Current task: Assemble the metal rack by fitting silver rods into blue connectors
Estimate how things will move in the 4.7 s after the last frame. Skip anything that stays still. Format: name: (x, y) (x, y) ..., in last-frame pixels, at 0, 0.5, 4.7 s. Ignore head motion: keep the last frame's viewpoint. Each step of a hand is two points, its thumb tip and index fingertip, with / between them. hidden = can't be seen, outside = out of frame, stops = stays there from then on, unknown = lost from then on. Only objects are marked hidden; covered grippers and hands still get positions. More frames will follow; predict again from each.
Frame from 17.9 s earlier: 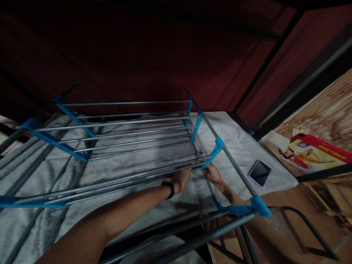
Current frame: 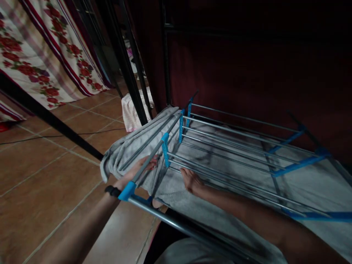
left hand: (157, 164)/(157, 158) (168, 171)/(168, 168) (163, 165)/(164, 163)

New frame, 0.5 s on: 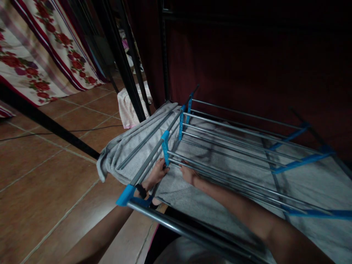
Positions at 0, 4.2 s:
left hand: (168, 169)/(168, 167) (163, 164)/(164, 161)

